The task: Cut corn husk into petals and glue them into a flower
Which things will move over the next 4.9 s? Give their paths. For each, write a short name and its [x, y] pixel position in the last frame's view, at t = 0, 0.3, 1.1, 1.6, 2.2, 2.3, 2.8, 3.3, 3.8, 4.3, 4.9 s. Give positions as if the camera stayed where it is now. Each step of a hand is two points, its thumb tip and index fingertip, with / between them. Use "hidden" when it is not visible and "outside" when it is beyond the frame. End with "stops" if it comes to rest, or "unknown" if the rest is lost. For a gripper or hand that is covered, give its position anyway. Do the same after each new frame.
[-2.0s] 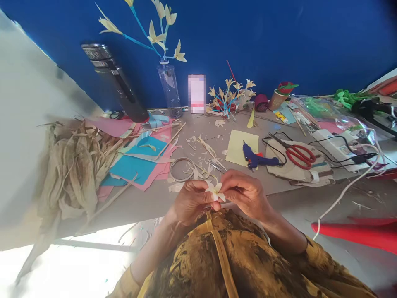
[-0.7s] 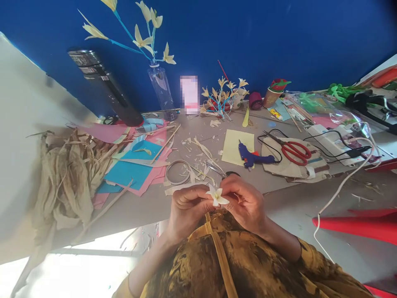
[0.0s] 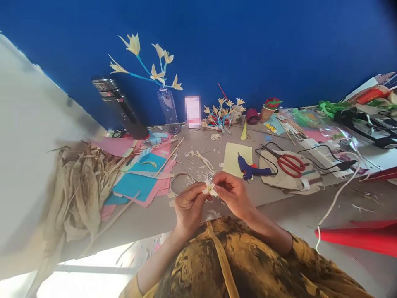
small corn husk flower: [210, 189] [207, 187] [208, 186] [206, 184] [204, 179] [204, 181] [198, 183] [199, 181] [203, 182] [201, 181] [205, 180]
left hand: [210, 191]/[213, 193] [210, 188]/[212, 193] [210, 187]/[212, 192] [207, 185]/[206, 188] [208, 182]/[206, 187] [206, 182]/[206, 186] [202, 183]/[203, 185] [200, 182]/[202, 186] [197, 182]/[204, 183] [195, 181]/[201, 183] [201, 181]/[208, 189]
right hand: [212, 188]/[213, 188] [213, 185]/[212, 186] [208, 179]/[212, 185] [216, 167]/[215, 172] [211, 178]/[212, 186] [209, 178]/[211, 186] [207, 182]/[204, 182] [200, 187]/[197, 180] [204, 183]/[203, 181] [206, 182]/[204, 177] [255, 176]/[248, 167]

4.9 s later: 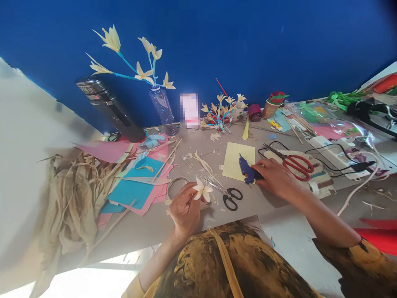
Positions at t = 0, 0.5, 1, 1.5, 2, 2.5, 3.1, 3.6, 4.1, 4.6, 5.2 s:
small corn husk flower: [202, 190] [203, 184] [223, 175] [233, 168] [229, 168] [231, 171] [232, 171] [231, 172] [231, 172] [230, 172] [223, 170]
blue hot glue gun: [249, 171] [258, 160] [251, 170] [299, 143] [283, 170] [277, 172] [276, 176] [285, 175] [276, 177] [282, 175] [251, 170]
pale yellow paper sheet: [239, 161] [244, 153] [243, 163] stops
left hand: [198, 191]/[206, 200] [205, 186]/[208, 190] [228, 178]/[228, 179] [239, 172]/[237, 174] [227, 170]/[228, 173] [227, 171]/[233, 174] [228, 173]/[234, 175] [227, 173]/[234, 174] [227, 173]/[233, 175] [226, 173]/[233, 175] [229, 174]/[231, 174]
right hand: [258, 179]/[250, 170] [265, 167]/[257, 160] [259, 176]/[250, 169] [299, 152]/[281, 149] [298, 186]/[276, 182] [295, 193]/[276, 185] [288, 199]/[268, 183] [298, 196]/[274, 185] [287, 198]/[267, 185] [299, 197]/[276, 188] [257, 179]/[252, 170]

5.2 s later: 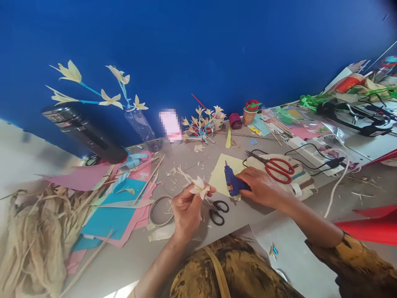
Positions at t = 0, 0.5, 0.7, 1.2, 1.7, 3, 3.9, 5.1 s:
small corn husk flower: [200, 187] [194, 196] [196, 199] [197, 210] [195, 206] [195, 204] [195, 195] [202, 205]
blue hot glue gun: [233, 181] [233, 183] [233, 181] [225, 190] stops
left hand: [206, 191]/[209, 191] [197, 199]/[201, 201] [195, 202]/[197, 203] [195, 208]/[198, 208] [196, 204]/[196, 205] [197, 203]/[198, 201] [200, 202]/[202, 203] [206, 209]/[206, 212]
right hand: [241, 188]/[236, 180] [239, 189]/[235, 180] [240, 189]/[235, 179] [202, 212]/[203, 214] [200, 209]/[202, 211] [206, 208]/[207, 212] [209, 207]/[208, 211] [205, 207]/[206, 205]

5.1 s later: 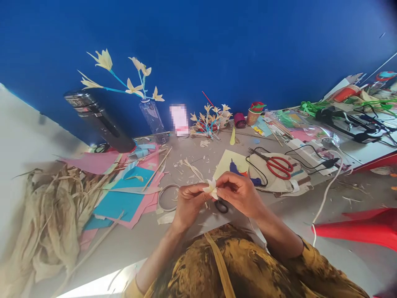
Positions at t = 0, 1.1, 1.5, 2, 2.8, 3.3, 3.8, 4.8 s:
left hand: [216, 193]/[216, 196] [217, 195]/[213, 195] [217, 196]/[212, 194] [217, 199]/[209, 196] [213, 196]/[206, 196] [216, 199]/[207, 196] [212, 198]/[204, 198] [215, 195]/[212, 194]
right hand: [215, 191]/[216, 190] [218, 192]/[221, 199] [218, 191]/[219, 199] [217, 191]/[217, 197] [219, 190]/[214, 187] [218, 194]/[214, 195] [221, 194]/[216, 187] [222, 184]/[221, 189]

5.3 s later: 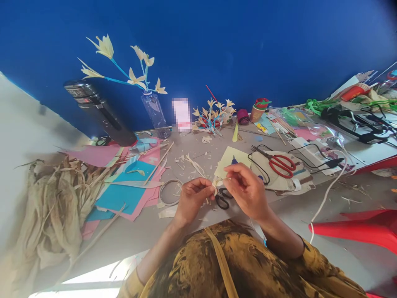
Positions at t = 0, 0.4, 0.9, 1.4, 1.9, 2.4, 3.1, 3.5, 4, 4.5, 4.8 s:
small corn husk flower: [219, 180] [217, 179] [217, 179] [217, 180] [212, 178] [212, 176] [224, 167] stops
blue hot glue gun: [238, 164] [238, 164] [238, 164] [238, 164] [238, 164] [244, 170] [265, 153] [279, 164] [271, 163] [272, 163] [266, 165]
left hand: [216, 188]/[214, 191] [217, 185]/[213, 186] [217, 186]/[214, 186] [217, 186]/[215, 188] [213, 183]/[210, 185] [215, 182]/[212, 184] [228, 172]/[222, 176] [224, 167]/[219, 172] [222, 169]/[221, 173] stops
right hand: [226, 181]/[225, 178] [222, 185]/[219, 184] [223, 183]/[220, 184] [222, 184]/[220, 184] [234, 179]/[231, 177] [245, 179]/[243, 171] [260, 167]/[254, 161] [273, 186]/[260, 178] [269, 192]/[254, 189] [270, 192]/[256, 192] [264, 192]/[251, 188]

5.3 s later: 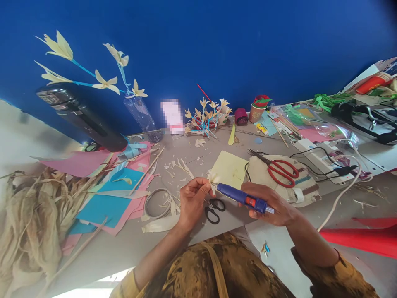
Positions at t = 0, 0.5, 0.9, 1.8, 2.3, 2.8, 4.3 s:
small corn husk flower: [213, 180] [212, 180] [212, 180] [205, 180] [211, 190] [206, 203] [205, 197]
blue hot glue gun: [244, 198] [244, 201] [243, 201] [242, 185] [217, 199] stops
left hand: [210, 183]/[209, 186] [209, 183]/[209, 185] [210, 183]/[209, 185] [209, 185]/[208, 189] [209, 194]/[211, 198] [204, 204]/[206, 206] [204, 201]/[202, 200]
right hand: [251, 216]/[242, 207] [250, 219]/[243, 210] [248, 220]/[242, 209] [246, 193]/[246, 189] [224, 196]/[225, 198] [214, 208]/[206, 191] [210, 201]/[207, 204]

